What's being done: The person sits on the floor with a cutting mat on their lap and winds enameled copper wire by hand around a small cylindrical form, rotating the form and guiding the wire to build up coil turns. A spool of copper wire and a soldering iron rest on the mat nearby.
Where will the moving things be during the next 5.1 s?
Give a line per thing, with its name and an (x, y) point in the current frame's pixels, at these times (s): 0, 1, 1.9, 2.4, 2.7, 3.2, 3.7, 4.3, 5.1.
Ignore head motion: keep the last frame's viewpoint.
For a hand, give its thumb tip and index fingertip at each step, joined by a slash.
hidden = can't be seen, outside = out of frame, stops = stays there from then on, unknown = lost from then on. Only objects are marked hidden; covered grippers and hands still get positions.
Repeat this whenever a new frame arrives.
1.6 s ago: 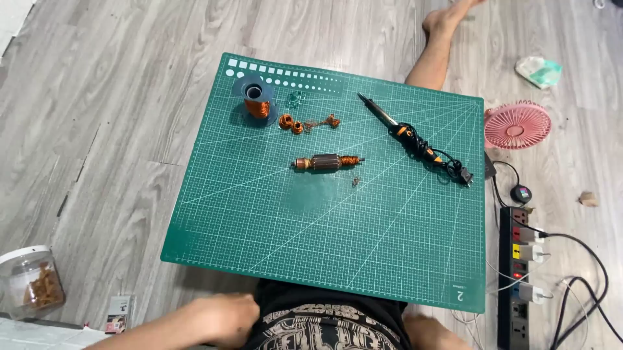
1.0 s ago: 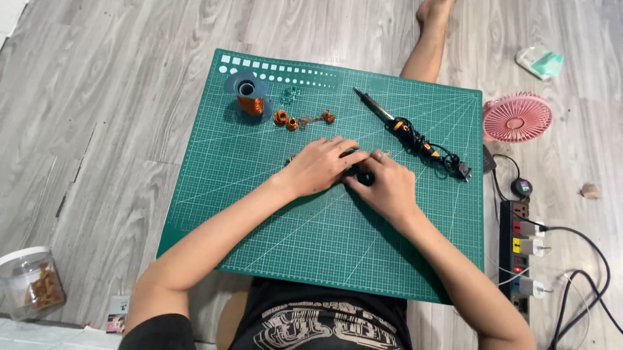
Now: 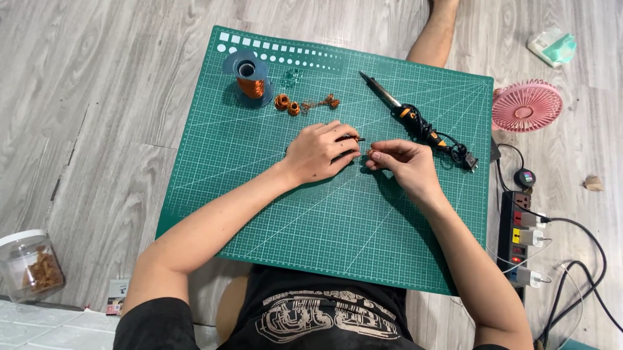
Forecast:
hand-wound copper wire coil: (349, 139) (352, 152) (354, 152) (356, 148) (354, 152) stops
left hand: (359, 150)/(352, 151) (362, 151)/(361, 148) (356, 147)/(358, 149) (355, 141)/(359, 143) (360, 155)/(369, 133) (360, 156)/(371, 132) (358, 155)/(371, 132) (365, 159)/(369, 133) (360, 152)/(366, 125)
right hand: (374, 156)/(374, 146) (366, 160)/(371, 149) (366, 158)/(364, 156) (376, 157)/(374, 157) (377, 152)/(375, 154) (373, 159)/(375, 148) (373, 159)/(372, 152) (373, 158)/(372, 153) (375, 156)/(381, 149)

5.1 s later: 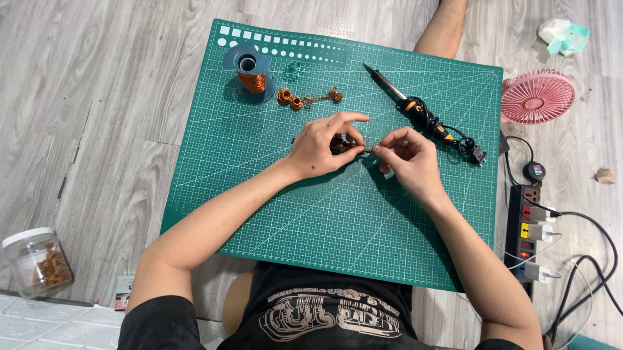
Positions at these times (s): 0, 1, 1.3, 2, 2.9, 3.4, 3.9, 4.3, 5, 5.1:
cylindrical motor armature: (334, 146) (335, 147) (336, 146) (335, 150) (334, 129) (342, 159) (344, 166) (339, 149) (340, 159) (340, 152)
hand-wound copper wire coil: (351, 147) (355, 150) (354, 148) (359, 153) (358, 123) (367, 152) (370, 161) (361, 141) (364, 153) (361, 144)
left hand: (361, 147)/(367, 119) (358, 148)/(373, 130) (361, 146)/(372, 132) (353, 156)/(364, 150) (354, 129)/(363, 117) (366, 151)/(374, 140) (367, 164)/(379, 156) (361, 147)/(367, 134) (363, 156)/(374, 147) (361, 146)/(370, 136)
right hand: (377, 150)/(383, 143) (429, 130)/(416, 134) (445, 130)/(434, 141) (433, 141)/(426, 149) (382, 147)/(370, 150) (384, 162)/(370, 154) (388, 154)/(376, 154) (380, 157)/(373, 149) (378, 154)/(375, 151) (373, 155)/(371, 154)

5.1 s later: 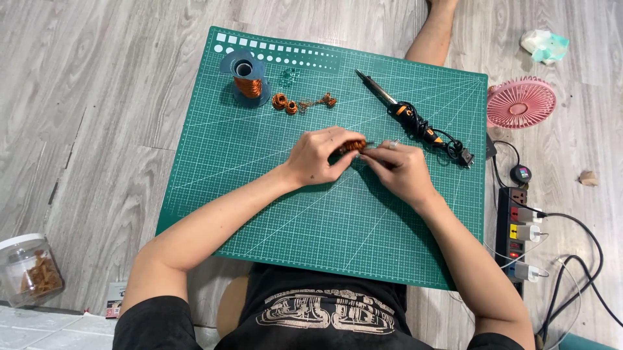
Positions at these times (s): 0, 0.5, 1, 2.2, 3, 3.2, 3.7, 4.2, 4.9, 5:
cylindrical motor armature: (335, 154) (340, 164) (330, 152) (323, 140) (319, 138) (318, 138) (319, 138) (320, 139) stops
hand-wound copper wire coil: (355, 146) (360, 164) (354, 150) (336, 116) (330, 112) (329, 111) (331, 112) (333, 112) stops
left hand: (355, 148)/(364, 139) (359, 167)/(366, 153) (353, 154)/(363, 143) (330, 115)/(340, 112) (324, 109)/(334, 107) (324, 111)/(333, 109) (327, 111)/(336, 108) (328, 111)/(336, 108) (332, 119)/(339, 110) (333, 115)/(341, 110)
right hand: (367, 156)/(365, 156) (375, 150)/(375, 148) (369, 156)/(366, 146) (385, 154)/(376, 142) (414, 129)/(409, 131) (448, 115)/(442, 118) (376, 160)/(363, 137) (401, 149)/(386, 145) (462, 136)/(450, 127) (458, 133)/(442, 113)

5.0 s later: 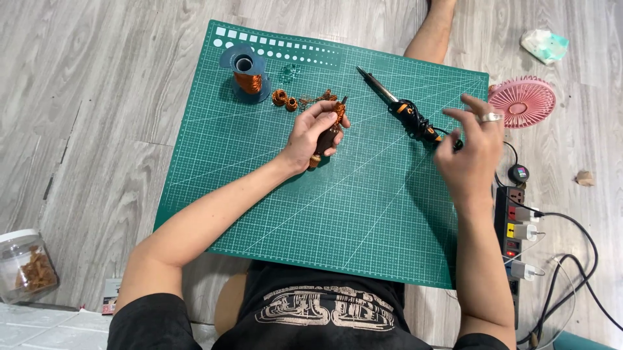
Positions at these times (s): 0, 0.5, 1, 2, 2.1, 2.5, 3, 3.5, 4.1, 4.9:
cylindrical motor armature: (325, 138) (333, 143) (341, 164) (340, 166) (338, 161) (338, 159) (337, 166) (330, 147) (339, 160) (335, 159)
hand-wound copper wire coil: (339, 111) (349, 123) (363, 160) (366, 166) (365, 160) (362, 152) (361, 163) (354, 138) (363, 157) (354, 157)
left hand: (334, 113)/(342, 108) (344, 126)/(352, 116) (363, 168)/(371, 157) (360, 171)/(365, 161) (360, 166)/(365, 154) (357, 157)/(363, 147) (357, 169)/(361, 157) (355, 145)/(358, 129) (359, 161)/(361, 150) (356, 161)/(356, 151)
right hand: (460, 133)/(445, 112) (358, 156)/(355, 144) (380, 152)/(365, 154) (379, 147)/(378, 147) (376, 152)/(373, 152) (370, 155)/(367, 163) (373, 149)/(376, 146) (364, 156)/(362, 155) (369, 160)/(370, 169) (366, 159)/(363, 155)

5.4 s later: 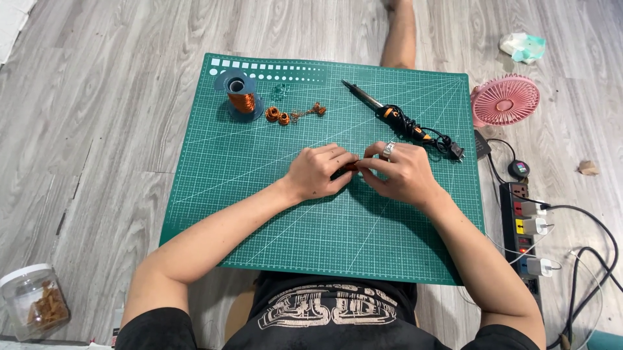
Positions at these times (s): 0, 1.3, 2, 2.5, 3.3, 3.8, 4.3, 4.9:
cylindrical motor armature: (336, 172) (338, 176) (333, 170) (328, 166) (338, 162) stops
hand-wound copper wire coil: (353, 166) (356, 170) (354, 163) (352, 160) (360, 154) (380, 143) stops
left hand: (355, 170)/(355, 161) (358, 171)/(356, 165) (357, 167)/(354, 161) (357, 165)/(353, 156) (350, 163)/(353, 148) (347, 160)/(345, 150) stops
right hand: (363, 163)/(363, 165) (362, 161)/(361, 160) (374, 145)/(367, 142) (355, 162)/(356, 150) (361, 161)/(361, 151) (382, 148)/(381, 138) (375, 153)/(380, 140) (375, 158)/(376, 135)

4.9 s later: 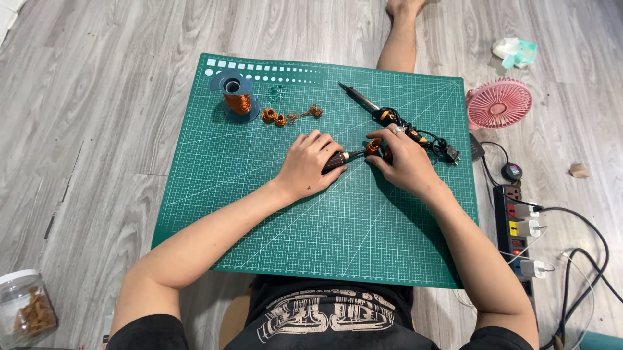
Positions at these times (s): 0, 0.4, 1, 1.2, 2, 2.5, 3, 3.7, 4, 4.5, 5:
cylindrical motor armature: (331, 161) (332, 162) (332, 161) (332, 161) (327, 164) (324, 156) (328, 149) (326, 158) (328, 158) (337, 160) (333, 157)
left hand: (344, 165)/(339, 152) (344, 166)/(339, 152) (343, 165)/(339, 152) (343, 165)/(339, 151) (317, 172)/(329, 149) (325, 161)/(338, 132) (341, 162)/(337, 113) (341, 163)/(340, 145) (342, 165)/(339, 147) (345, 165)/(347, 150) (350, 161)/(341, 154)
right hand: (370, 159)/(371, 137) (370, 160)/(369, 136) (368, 161)/(370, 135) (369, 161)/(370, 135) (368, 163)/(369, 136) (368, 163)/(369, 136) (368, 161)/(368, 137) (371, 154)/(371, 138) (368, 166)/(367, 148) (588, 178)/(613, 171) (478, 216)/(481, 199)

